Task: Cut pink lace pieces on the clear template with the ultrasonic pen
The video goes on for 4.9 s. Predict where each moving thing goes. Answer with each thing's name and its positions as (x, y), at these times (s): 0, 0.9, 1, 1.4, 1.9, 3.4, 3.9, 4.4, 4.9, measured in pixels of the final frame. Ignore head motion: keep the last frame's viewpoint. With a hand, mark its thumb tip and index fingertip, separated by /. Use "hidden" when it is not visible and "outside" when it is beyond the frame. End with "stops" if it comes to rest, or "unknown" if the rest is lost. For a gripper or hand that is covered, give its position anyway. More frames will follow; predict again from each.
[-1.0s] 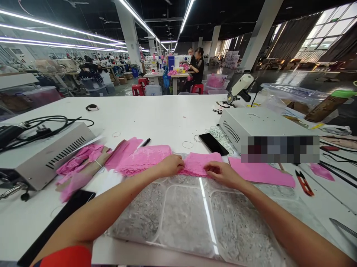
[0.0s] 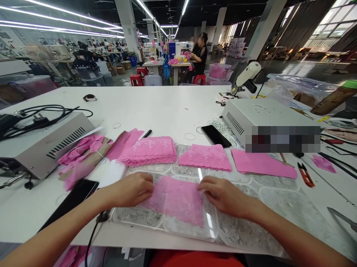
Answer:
pink lace piece: (174, 199) (180, 187) stops
pink lace piece: (205, 156) (211, 154) (212, 154) (213, 147) (270, 190) (272, 207) stops
plain pink mesh piece: (262, 163) (262, 163) (262, 163) (262, 163) (262, 163) (256, 158) (257, 157) (264, 159) (280, 206)
left hand: (152, 189)/(149, 196) (186, 154)/(186, 158) (187, 152)/(187, 155) (222, 155)/(213, 159) (237, 192)/(235, 194) (248, 163)/(243, 158) (250, 161)/(245, 157) (253, 156)/(246, 156) (252, 207)/(251, 213)
right hand: (207, 190)/(197, 191) (190, 159)/(190, 159) (191, 153)/(191, 156) (217, 135)/(218, 137) (310, 191)/(309, 193) (267, 164)/(262, 164) (265, 165)/(262, 162) (285, 167)/(275, 163) (317, 222)/(302, 219)

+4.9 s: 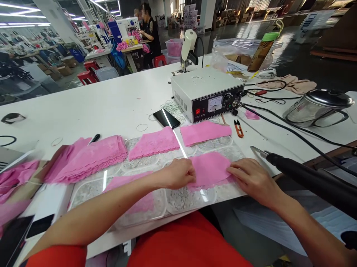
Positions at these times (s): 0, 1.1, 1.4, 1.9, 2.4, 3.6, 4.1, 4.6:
plain pink mesh piece: (211, 168) (212, 168) (210, 168) (210, 166) (206, 166) (120, 206) (126, 202) (122, 201)
left hand: (191, 179)/(189, 184) (193, 180)/(189, 187) (194, 181)/(190, 186) (193, 181)/(190, 187) (196, 178)/(197, 181) (117, 198)/(112, 204) (115, 196)/(121, 201) (110, 192)/(117, 192)
right hand: (235, 170)/(226, 172) (242, 174)/(234, 172) (224, 182)/(217, 182) (204, 183)/(200, 187) (206, 178)/(202, 176) (149, 175)/(148, 176) (154, 179)/(158, 184) (149, 186)/(149, 190)

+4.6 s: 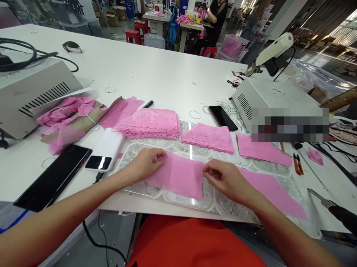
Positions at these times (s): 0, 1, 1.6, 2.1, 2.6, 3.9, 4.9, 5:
plain pink mesh piece: (178, 174) (178, 174) (177, 175) (176, 173) (178, 172) (193, 177) stops
black ultrasonic pen: (343, 215) (343, 215) (343, 215) (343, 215) (343, 215) (343, 215) (343, 215) outside
left hand: (163, 160)/(166, 162) (159, 159)/(165, 156) (156, 158)/(158, 157) (159, 156)/(158, 159) (164, 155)/(163, 154) (279, 208)/(306, 204) (288, 210)/(308, 205) (288, 209)/(308, 205)
right hand: (205, 173)/(204, 177) (203, 192)/(198, 194) (207, 174)/(204, 176) (203, 164)/(202, 167) (204, 164)/(203, 166) (308, 218)/(301, 207) unknown

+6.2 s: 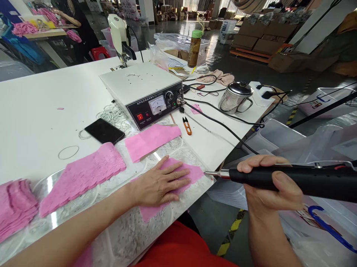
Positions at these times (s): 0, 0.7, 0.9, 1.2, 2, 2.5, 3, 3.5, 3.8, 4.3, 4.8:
black ultrasonic pen: (290, 179) (289, 179) (292, 184) (282, 205) (177, 253) (168, 260) (158, 247) outside outside outside outside
left hand: (180, 201)/(191, 181) (180, 203)/(191, 182) (181, 204)/(192, 182) (171, 200)/(183, 184) (127, 222)/(151, 214) (130, 221)/(150, 214) outside outside outside outside outside
right hand: (274, 174)/(265, 165) (271, 173)/(263, 166) (284, 183)/(273, 169) (287, 206)/(275, 187) (174, 256)/(166, 233) (164, 263)/(159, 243) (165, 242)/(163, 228) outside outside outside outside

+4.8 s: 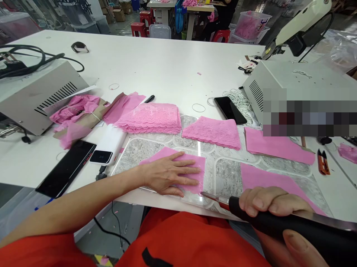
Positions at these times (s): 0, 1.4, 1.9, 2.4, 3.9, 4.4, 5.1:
black ultrasonic pen: (293, 226) hidden (206, 175) (163, 176) (167, 169) (173, 161) (175, 156)
left hand: (183, 198)/(198, 186) (135, 165)/(154, 162) (129, 170)/(152, 167) (136, 170)/(152, 166) (129, 171)/(145, 165) (132, 179)/(148, 175) (130, 178)/(147, 174)

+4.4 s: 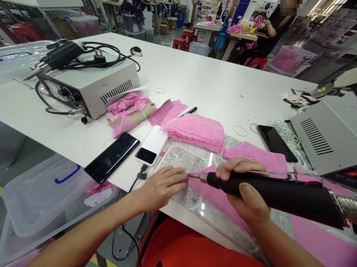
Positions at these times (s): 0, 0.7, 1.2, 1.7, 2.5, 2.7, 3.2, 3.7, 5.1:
black ultrasonic pen: (271, 193) (279, 189) (327, 187) (312, 183) (302, 184) (300, 187) (290, 187) (277, 187) (354, 200)
left hand: (172, 185)/(188, 186) (170, 183)/(189, 185) (183, 186)/(196, 181) (183, 186)/(195, 181) (183, 188)/(195, 183) (182, 190)/(195, 184) (182, 191)/(194, 185) (181, 191)/(193, 184) (182, 189)/(197, 182)
right hand: (241, 182)/(237, 172) (248, 176)/(246, 169) (292, 170)/(290, 164) (279, 168)/(278, 163) (269, 170)/(268, 166) (269, 173)/(267, 168) (259, 172)/(258, 169) (246, 174)/(245, 172) (303, 179)/(302, 176)

